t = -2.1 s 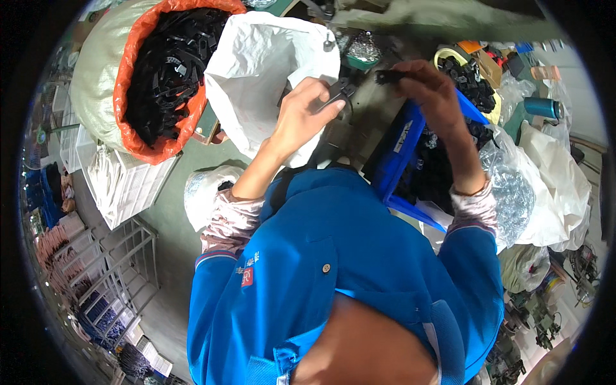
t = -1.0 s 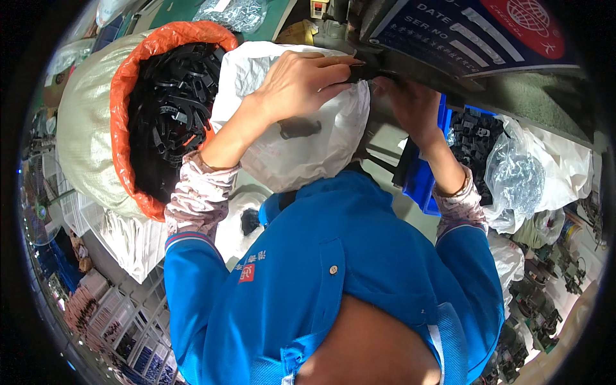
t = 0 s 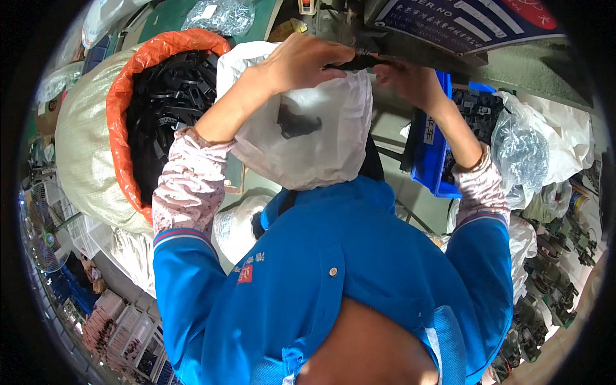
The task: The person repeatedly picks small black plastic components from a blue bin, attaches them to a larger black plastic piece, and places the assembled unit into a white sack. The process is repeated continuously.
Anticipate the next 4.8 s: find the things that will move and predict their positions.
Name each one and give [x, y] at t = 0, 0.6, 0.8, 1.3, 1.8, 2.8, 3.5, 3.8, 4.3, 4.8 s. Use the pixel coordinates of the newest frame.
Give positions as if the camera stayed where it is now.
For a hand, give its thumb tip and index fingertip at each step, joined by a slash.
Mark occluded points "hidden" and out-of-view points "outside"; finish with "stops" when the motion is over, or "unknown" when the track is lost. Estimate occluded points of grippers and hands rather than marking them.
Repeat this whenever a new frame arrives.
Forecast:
curved black plastic handle: [346, 64] [343, 67] [346, 67] [340, 65] [350, 67] [340, 69] [343, 141] [349, 145] [353, 157] [357, 160]
black plastic ratchet piece: [380, 62] [380, 62] [379, 63] [374, 61] [377, 59] [373, 60] [364, 120] [361, 127] [365, 128] [367, 130]
left hand: [340, 74]/[345, 57] [346, 79]/[352, 56] [345, 78]/[337, 62] [339, 81]/[334, 66] [343, 84]/[339, 68] [334, 84]/[330, 72] [340, 149]/[330, 150] [347, 153]/[341, 160] [370, 178]/[353, 161] [368, 169]/[352, 162]
right hand: [376, 69]/[371, 60] [375, 70]/[372, 59] [374, 69]/[371, 57] [374, 67]/[370, 56] [372, 65]/[367, 54] [371, 67]/[366, 61] [361, 98]/[369, 121] [346, 108]/[365, 120] [346, 105]/[362, 118] [356, 107]/[367, 116]

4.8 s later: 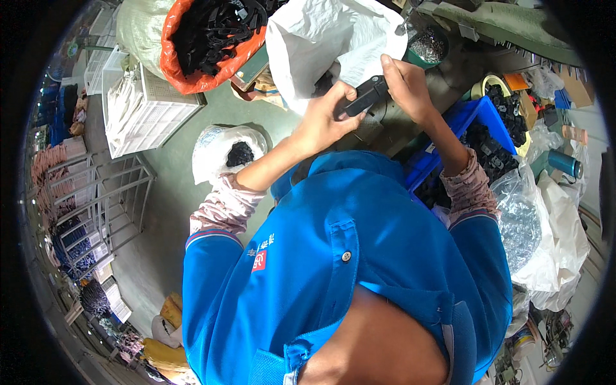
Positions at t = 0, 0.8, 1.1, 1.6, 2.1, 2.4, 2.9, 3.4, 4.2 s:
curved black plastic handle: [357, 104] [355, 112] [352, 117] [364, 112] [362, 130] [350, 125] [349, 116] [352, 111] [356, 117]
black plastic ratchet piece: [381, 84] [372, 94] [377, 104] [382, 92] [381, 111] [377, 109] [374, 101] [386, 98] [387, 105]
left hand: [362, 118]/[352, 100] [349, 110]/[345, 122] [344, 119]/[345, 128] [362, 105]/[366, 113] [354, 127]/[364, 141] [344, 124]/[355, 137] [344, 111]/[347, 125] [340, 115]/[356, 111] [351, 120]/[352, 128]
right hand: [383, 59]/[388, 79] [376, 76]/[385, 84] [376, 83]/[387, 93] [380, 70]/[385, 80] [374, 92]/[383, 101] [374, 98]/[375, 108] [372, 107]/[374, 101] [383, 106]/[380, 90] [383, 113]/[380, 95]

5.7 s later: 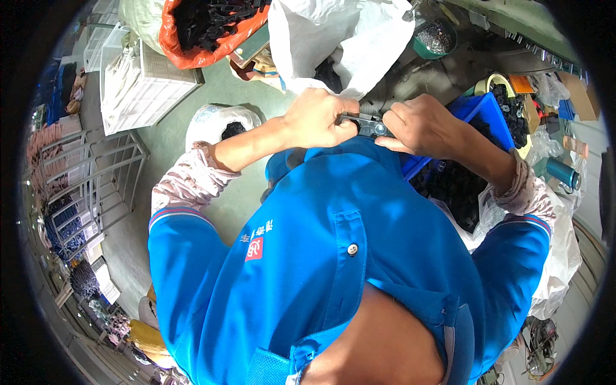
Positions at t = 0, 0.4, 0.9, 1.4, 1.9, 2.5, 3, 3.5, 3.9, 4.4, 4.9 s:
curved black plastic handle: [354, 122] [351, 87] [355, 95] [354, 93] [357, 92] [377, 116] [395, 97] [393, 107] [412, 106] [555, 167] hidden
black plastic ratchet piece: [381, 128] [382, 91] [386, 103] [383, 99] [378, 99] [404, 108] [423, 101] [421, 112] [431, 116] hidden hidden
left hand: [345, 121]/[347, 117] [335, 93]/[337, 82] [346, 102]/[346, 89] [343, 98]/[343, 85] [346, 94]/[347, 85] [376, 108]/[376, 121] [399, 111]/[391, 97] [398, 112]/[390, 106] [416, 113]/[413, 104] [398, 84]/[404, 83] [383, 92]/[389, 90]
right hand: [384, 142]/[399, 124] [387, 82]/[387, 108] [398, 83]/[398, 120] [393, 79]/[390, 113] [385, 88]/[387, 109] [411, 85]/[421, 102] [430, 83]/[429, 92] [430, 92]/[423, 102] [433, 104]/[433, 112] [555, 185]/[544, 195] [456, 72]/[455, 68]

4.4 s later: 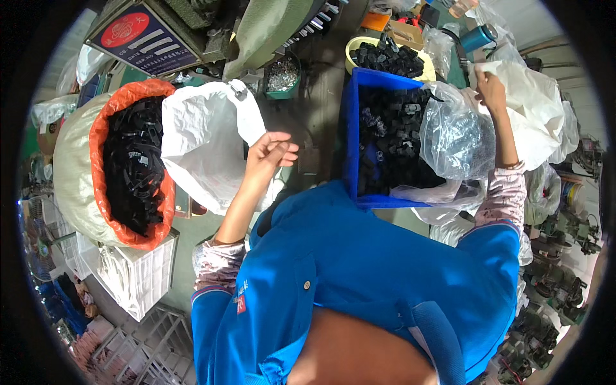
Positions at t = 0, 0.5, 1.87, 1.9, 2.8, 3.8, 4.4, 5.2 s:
curved black plastic handle: hidden hidden [124, 207] [122, 206] [275, 176] [308, 135] [289, 133] [297, 137]
left hand: [285, 142]/[290, 136] [282, 158]/[285, 151] [105, 229]/[105, 229] [104, 230]/[104, 230] [240, 157]/[241, 158] [332, 156]/[333, 152] [312, 152]/[314, 145] [317, 154]/[315, 137]
right hand: [474, 65]/[475, 82] [317, 83]/[315, 79] [267, 79]/[266, 78] [265, 80]/[263, 79] [290, 170]/[287, 169] [373, 146]/[375, 134] [402, 161]/[397, 155] [354, 147]/[350, 133]

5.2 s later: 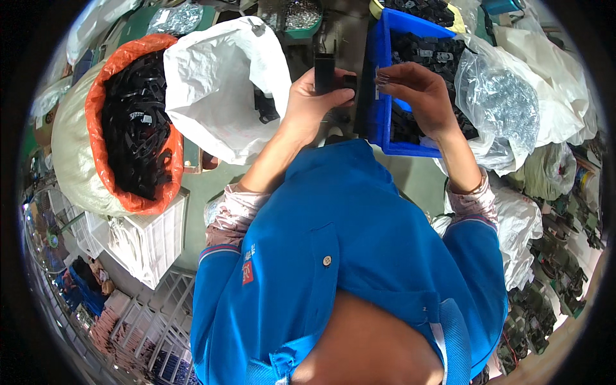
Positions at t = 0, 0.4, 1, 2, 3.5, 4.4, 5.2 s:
curved black plastic handle: [324, 74] [306, 71] [273, 75] [293, 77] [314, 89] [302, 79] [286, 69]
small black clip with spring: [381, 80] [328, 76] [307, 71] [334, 43] [325, 71] hidden hidden
left hand: [348, 93]/[346, 75] [331, 90]/[323, 73] [298, 72]/[289, 66] [290, 85]/[293, 75] [316, 96]/[317, 83] [309, 86]/[298, 95] [293, 83]/[277, 92]
right hand: [390, 88]/[385, 73] [340, 72]/[333, 64] [321, 74]/[312, 63] [356, 35]/[341, 33] [334, 63]/[329, 64] outside [345, 39]/[333, 24]

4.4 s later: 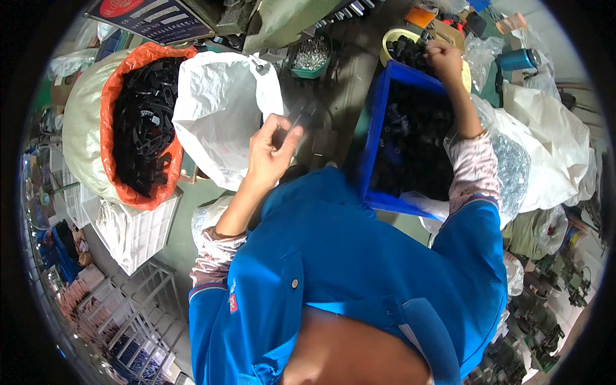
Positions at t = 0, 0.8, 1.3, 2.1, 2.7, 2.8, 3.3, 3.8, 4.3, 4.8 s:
curved black plastic handle: [294, 123] [279, 113] [256, 113] [249, 77] [260, 72] [257, 72] [259, 69] [258, 72] [255, 68] [244, 133]
black plastic ratchet piece: hidden [324, 91] [288, 95] [284, 71] [301, 66] [302, 65] [297, 58] [290, 63] [291, 59] [259, 117]
left hand: [299, 132]/[287, 138] [284, 127]/[268, 133] [259, 126]/[248, 127] [246, 91]/[244, 81] [260, 83]/[260, 68] [254, 85]/[252, 71] [258, 81]/[255, 69] [256, 85]/[252, 74] [250, 85]/[248, 71] [235, 142]/[229, 141]
right hand: [425, 45]/[423, 43] [336, 93]/[330, 76] [289, 103]/[284, 90] [284, 83]/[280, 69] [299, 75]/[298, 60] [303, 73]/[300, 58] [297, 52]/[302, 53] [296, 50]/[296, 44] [297, 47]/[302, 55] [253, 91]/[257, 112]

